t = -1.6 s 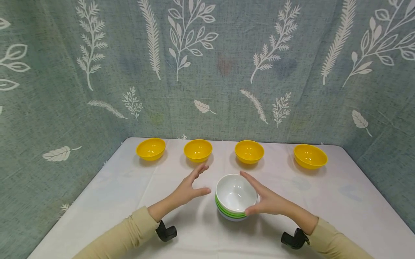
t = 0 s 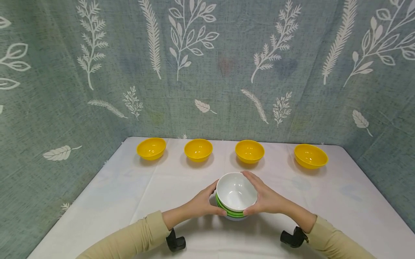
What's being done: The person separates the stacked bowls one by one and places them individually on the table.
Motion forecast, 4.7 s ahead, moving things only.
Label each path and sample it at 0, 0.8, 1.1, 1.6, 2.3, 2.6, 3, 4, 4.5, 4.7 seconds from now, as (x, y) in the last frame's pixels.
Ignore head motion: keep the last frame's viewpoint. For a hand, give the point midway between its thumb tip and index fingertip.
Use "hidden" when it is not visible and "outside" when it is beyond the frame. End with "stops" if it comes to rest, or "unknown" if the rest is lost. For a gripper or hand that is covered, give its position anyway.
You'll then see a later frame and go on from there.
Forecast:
white bowl: (237, 191) (245, 185) (252, 181) (268, 177) (292, 178) (304, 181) (314, 184) (325, 194) (329, 196) (329, 196)
right hand: (234, 190) (243, 183) (249, 179) (264, 176) (288, 177) (300, 179) (310, 182) (323, 191) (326, 194) (326, 195)

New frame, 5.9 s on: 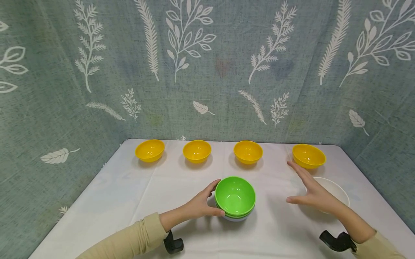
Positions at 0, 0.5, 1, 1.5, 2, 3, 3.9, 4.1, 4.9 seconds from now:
green bowl: (235, 196) (235, 196) (235, 196) (235, 196) (234, 196) (228, 196) (241, 175) (255, 169) (259, 183)
green bowl: (235, 217) (235, 217) (235, 217) (235, 217) (235, 217) (235, 217) (235, 217) (235, 217) (227, 198)
right hand: (277, 177) (257, 185) (241, 191) (234, 194) (231, 195) (225, 194) (238, 173) (250, 168) (256, 181)

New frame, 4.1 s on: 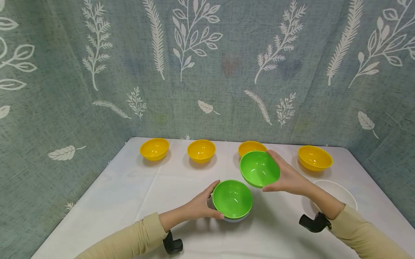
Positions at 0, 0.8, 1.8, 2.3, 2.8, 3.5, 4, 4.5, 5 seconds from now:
green bowl: (260, 170) (264, 184) (259, 190) (258, 191) (257, 191) (261, 188) stops
green bowl: (232, 199) (232, 199) (226, 198) (223, 198) (221, 197) (219, 197) (221, 196) (220, 194) (203, 174)
blue bowl: (233, 221) (234, 221) (228, 221) (226, 220) (225, 218) (223, 215) stops
right hand: (255, 169) (261, 183) (256, 189) (255, 190) (254, 190) (247, 187) (224, 197) (223, 195) (223, 193)

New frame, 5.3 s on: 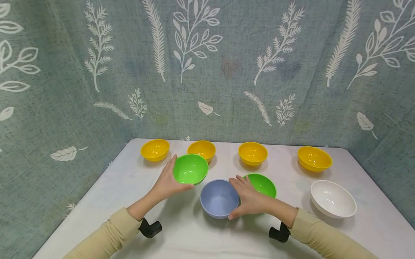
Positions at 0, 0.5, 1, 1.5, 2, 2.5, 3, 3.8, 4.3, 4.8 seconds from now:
green bowl: (191, 170) (187, 177) (190, 178) (191, 180) (195, 182) stops
blue bowl: (219, 199) (218, 199) (218, 199) (219, 200) (222, 205) (223, 207) (223, 207) (224, 207) stops
left hand: (178, 169) (175, 176) (177, 178) (178, 179) (181, 181) (182, 182) (188, 185) (204, 206) (210, 206) (214, 205)
right hand: (221, 196) (218, 198) (217, 198) (219, 199) (221, 203) (222, 205) (222, 205) (235, 196) (247, 190) (264, 187)

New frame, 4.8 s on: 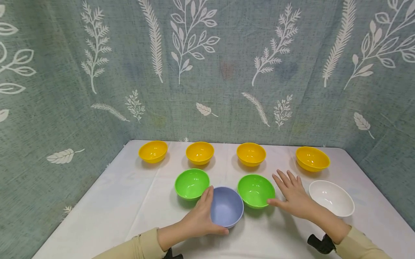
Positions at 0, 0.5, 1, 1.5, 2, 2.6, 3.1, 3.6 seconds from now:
blue bowl: (225, 207) (225, 208) (210, 191) (173, 171) (151, 172) (141, 175) (139, 176) (138, 177)
left hand: (213, 206) (212, 206) (195, 190) (159, 170) (138, 172) (129, 175) unknown
right hand: (262, 187) (267, 188) stops

